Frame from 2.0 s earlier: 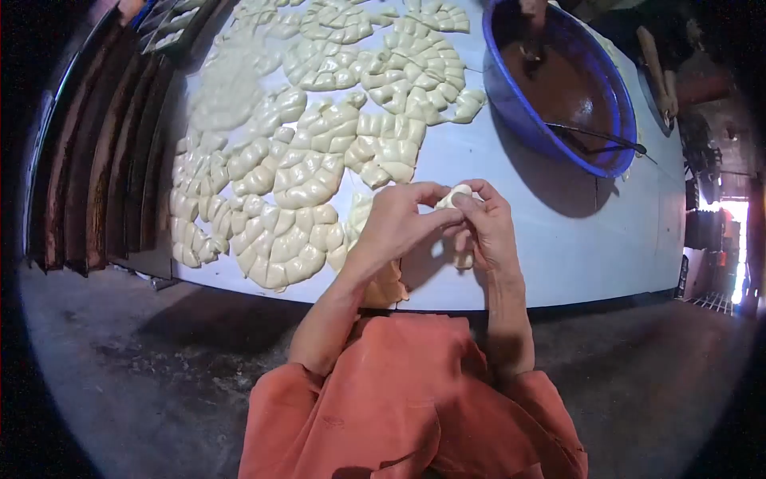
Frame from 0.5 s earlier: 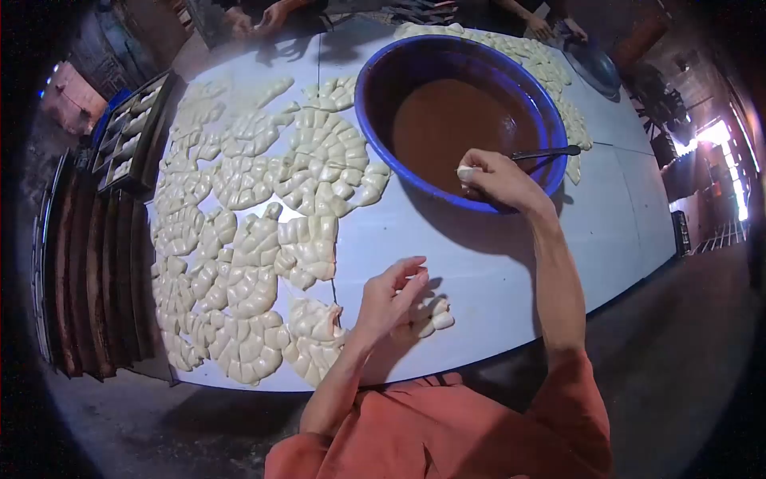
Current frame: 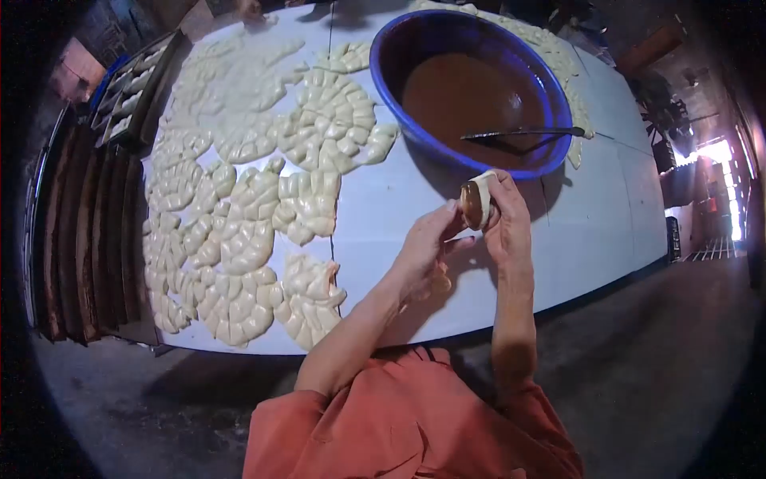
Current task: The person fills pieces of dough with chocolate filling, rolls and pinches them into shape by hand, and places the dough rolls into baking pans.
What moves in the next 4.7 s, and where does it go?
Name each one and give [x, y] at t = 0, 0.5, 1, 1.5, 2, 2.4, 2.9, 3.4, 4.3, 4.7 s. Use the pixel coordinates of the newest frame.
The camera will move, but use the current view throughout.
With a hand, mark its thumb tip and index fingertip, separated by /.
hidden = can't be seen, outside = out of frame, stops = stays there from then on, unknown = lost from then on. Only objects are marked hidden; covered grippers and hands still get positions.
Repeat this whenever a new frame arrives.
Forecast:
pale dough piece: [478, 200] [435, 225] [437, 236] [442, 257] [465, 282] [461, 275] stops
pale dough piece: hidden hidden hidden hidden hidden hidden [311, 283] [308, 282] [329, 260] [327, 262]
left hand: [450, 197]/[468, 198] [428, 227]/[430, 218] [436, 233]/[439, 228] [446, 256]/[446, 251] [408, 245]/[399, 219] [287, 273]/[285, 260] [267, 292]/[262, 281] [287, 291]/[283, 277] [312, 274]/[310, 257] [333, 275]/[321, 241]
right hand: [494, 175]/[485, 172] [438, 234]/[440, 221] [441, 253]/[441, 233] [451, 243]/[456, 235] [479, 272]/[474, 266] [464, 266]/[464, 258] [322, 280]/[330, 260] [319, 291]/[319, 261] [339, 255]/[337, 239] [315, 266]/[318, 253]

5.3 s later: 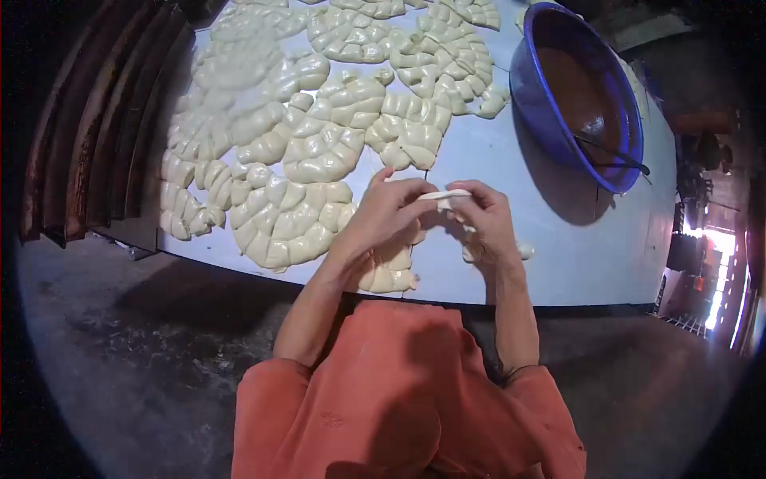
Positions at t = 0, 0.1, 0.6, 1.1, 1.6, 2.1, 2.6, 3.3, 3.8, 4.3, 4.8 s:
pale dough piece: [445, 198] [452, 201] [454, 202] [500, 192] [499, 202] [576, 207] [564, 145] [591, 177] [543, 179] [550, 190] [546, 221]
left hand: [431, 201]/[431, 194] [438, 208]/[438, 190] [434, 202]/[431, 203] [427, 218]/[432, 177] [489, 203]/[486, 185] [589, 226]/[571, 162] [528, 199]/[520, 181] [574, 164]/[581, 173] [539, 176]/[533, 167] [556, 189]/[549, 186] [553, 222]/[554, 214]
right hand: [455, 197]/[445, 188] [462, 192]/[453, 185] [450, 202]/[449, 197] [517, 195]/[500, 173] [501, 194]/[510, 185] [603, 198]/[596, 186] [568, 141]/[563, 137] [606, 160]/[600, 155] [538, 194]/[552, 173] [542, 210]/[548, 187] [557, 204]/[554, 212]

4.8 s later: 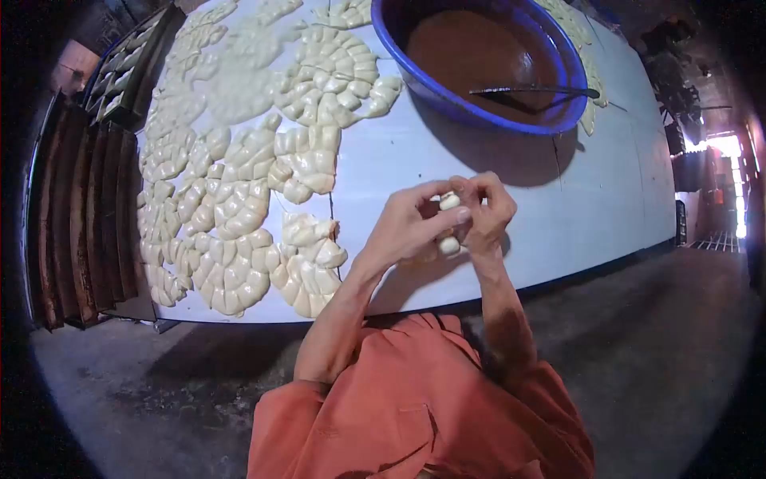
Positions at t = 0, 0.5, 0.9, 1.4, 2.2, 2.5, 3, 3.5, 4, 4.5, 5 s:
pale dough piece: [449, 245] [449, 245] [467, 241] hidden hidden hidden hidden hidden hidden hidden hidden
pale dough piece: [450, 201] [468, 218] [464, 231] hidden hidden hidden hidden hidden hidden hidden hidden
bunch of dough rolls: [425, 253] [425, 253] [451, 238] [440, 241] [431, 245] [403, 257] [48, 271] hidden hidden hidden hidden
left hand: [454, 201]/[461, 190] [459, 231]/[443, 187] [445, 244]/[450, 211] [445, 239]/[458, 205] [415, 252]/[416, 229] [382, 282]/[378, 248] [43, 305]/[38, 289] unknown
right hand: [459, 177]/[465, 187] [481, 214]/[475, 206] [465, 245]/[460, 221] [463, 249]/[464, 220] [436, 254]/[435, 232] [412, 263]/[409, 242] [66, 284]/[52, 256] unknown

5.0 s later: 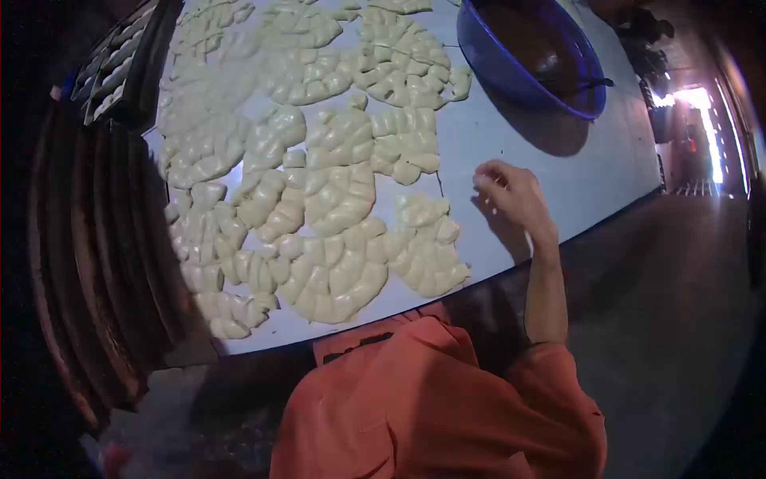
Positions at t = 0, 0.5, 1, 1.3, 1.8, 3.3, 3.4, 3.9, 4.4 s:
pale dough piece: [443, 230] [452, 227] [467, 219] [472, 229] [500, 206] [557, 84] [555, 95] [497, 150] [491, 150]
right hand: [482, 176]/[482, 172] [450, 238]/[456, 214] [469, 217]/[461, 205] [471, 233]/[472, 228] [506, 203]/[493, 187] [563, 62]/[558, 66] [572, 69]/[563, 71] [509, 166]/[511, 141] [504, 178]/[501, 152]

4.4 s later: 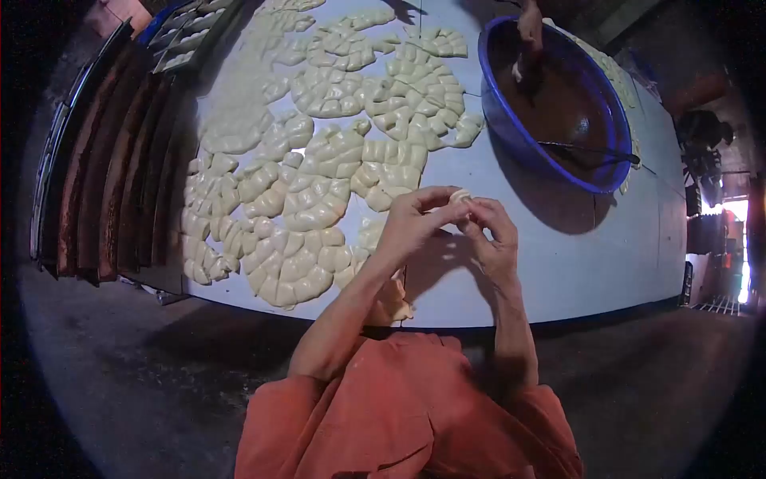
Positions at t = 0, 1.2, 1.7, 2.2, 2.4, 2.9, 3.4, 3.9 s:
pale dough piece: [461, 199] [455, 236] stops
pale dough piece: hidden [395, 308] [409, 308] [417, 315] [431, 324] [462, 292] [477, 264] [570, 170]
left hand: [459, 199]/[461, 193] [373, 275]/[376, 255] [391, 307]/[395, 272] [399, 313]/[406, 285] [397, 318]/[407, 303] [415, 335]/[421, 281] [459, 265]/[452, 235] [536, 244]/[519, 197]
right hand: [457, 226]/[460, 200] [410, 311]/[416, 296] [409, 309]/[413, 288] [409, 312]/[411, 301] [421, 330]/[420, 321] [470, 299]/[461, 272] [472, 266]/[476, 256] [590, 159]/[580, 157]

